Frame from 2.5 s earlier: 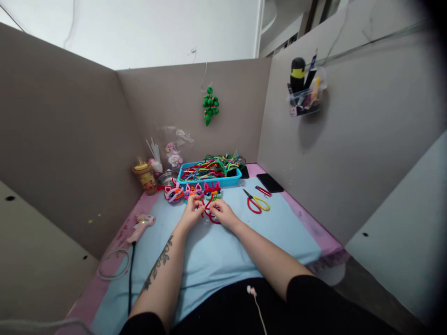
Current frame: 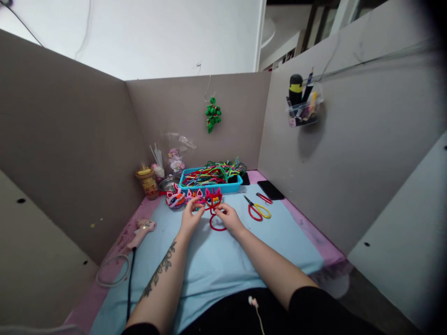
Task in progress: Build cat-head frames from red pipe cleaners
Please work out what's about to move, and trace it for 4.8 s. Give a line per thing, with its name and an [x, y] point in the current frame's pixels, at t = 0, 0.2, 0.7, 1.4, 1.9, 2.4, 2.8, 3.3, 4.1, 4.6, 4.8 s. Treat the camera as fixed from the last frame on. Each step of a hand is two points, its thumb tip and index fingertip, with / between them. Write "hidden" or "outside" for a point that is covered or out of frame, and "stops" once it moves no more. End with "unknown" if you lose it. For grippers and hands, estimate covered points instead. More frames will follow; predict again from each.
left hand: [205, 208]/[200, 199] [209, 210]/[204, 199] [211, 212]/[206, 202] [207, 210]/[203, 199] [205, 210]/[201, 197] [204, 207]/[197, 198] [210, 214]/[199, 195] [213, 215]/[203, 196] [208, 212]/[207, 202] stops

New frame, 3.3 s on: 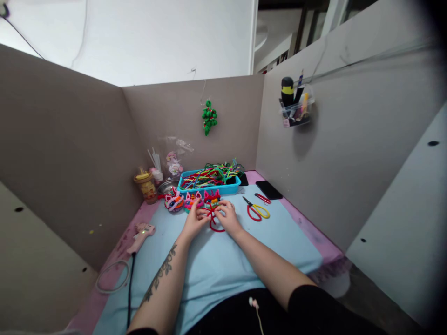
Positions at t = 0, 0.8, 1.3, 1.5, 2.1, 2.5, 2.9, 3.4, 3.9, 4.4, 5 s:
left hand: [212, 217]/[202, 199] [207, 214]/[206, 204] [206, 213]/[205, 207] [207, 213]/[205, 207] [207, 213]/[208, 205] [204, 211]/[206, 205] [199, 209]/[198, 202] [207, 212]/[196, 200] [206, 209]/[191, 199] [210, 217]/[200, 197] [210, 217]/[203, 197]

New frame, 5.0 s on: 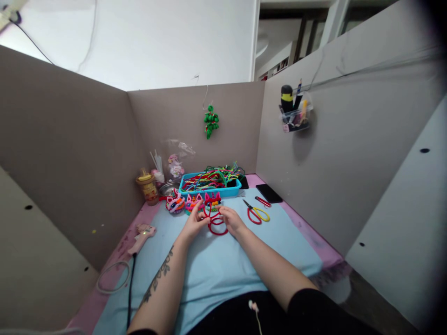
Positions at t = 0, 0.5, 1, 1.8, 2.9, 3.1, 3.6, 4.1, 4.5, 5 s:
left hand: [211, 219]/[203, 199] [211, 218]/[203, 199] [205, 213]/[197, 201] [211, 217]/[204, 201] [203, 211]/[199, 203] [203, 211]/[200, 204] [202, 210]/[197, 203] [202, 210]/[195, 200] [207, 217]/[203, 202] [204, 215]/[195, 197]
right hand: [219, 211]/[220, 214] [220, 211]/[218, 212] [219, 210]/[217, 211] [216, 216]/[212, 216] [215, 219]/[213, 219] [216, 218]/[214, 220] [211, 220]/[209, 217] [214, 219]/[212, 220] [216, 217]/[214, 217] [216, 216]/[214, 218]

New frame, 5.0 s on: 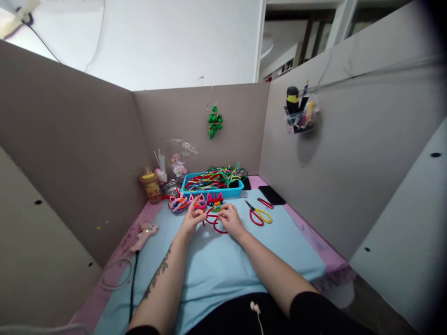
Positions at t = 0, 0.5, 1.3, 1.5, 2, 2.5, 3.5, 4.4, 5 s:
right hand: [218, 216]/[217, 218] [217, 216]/[215, 212] [214, 219]/[214, 220] [218, 215]/[217, 210] [221, 213]/[218, 214] [214, 220]/[213, 217] [217, 216]/[213, 213] [212, 221]/[210, 220] [222, 208]/[218, 216]

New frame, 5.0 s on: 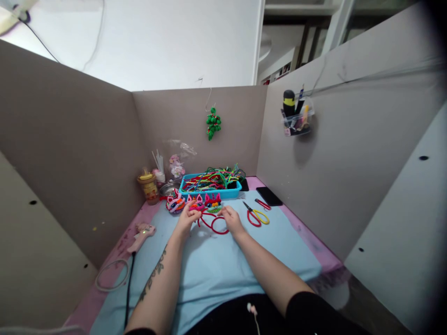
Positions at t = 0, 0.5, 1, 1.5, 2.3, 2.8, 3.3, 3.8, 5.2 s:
left hand: [202, 213]/[196, 199] [210, 222]/[207, 204] [210, 224]/[208, 205] [210, 224]/[208, 205] [206, 217]/[202, 201] [203, 209]/[194, 202] [207, 212]/[197, 200] [211, 219]/[207, 203] [210, 220]/[206, 207]
right hand: [219, 209]/[216, 217] [217, 208]/[217, 217] [216, 210]/[221, 216] [216, 210]/[221, 217] [213, 217]/[214, 219] [215, 212]/[215, 214] [211, 217]/[211, 216] [222, 206]/[218, 212] [223, 207]/[219, 211]

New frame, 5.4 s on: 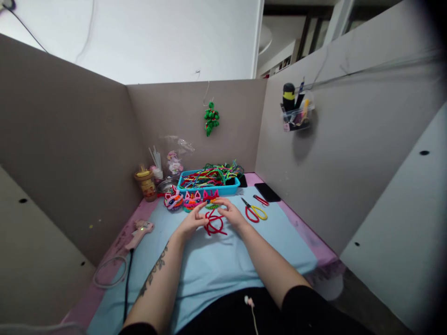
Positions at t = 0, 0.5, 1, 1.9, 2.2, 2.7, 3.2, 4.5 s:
left hand: [209, 220]/[207, 203] [198, 205]/[195, 197] [205, 210]/[201, 199] [206, 213]/[201, 198] [205, 212]/[198, 197] [206, 214]/[199, 197] [210, 221]/[205, 199] [207, 212]/[194, 194]
right hand: [217, 208]/[214, 205] [218, 208]/[217, 209] [217, 207]/[216, 208] [219, 205]/[217, 208] [219, 205]/[218, 208] [224, 200]/[217, 207] [217, 207]/[214, 208] [215, 210]/[213, 208]

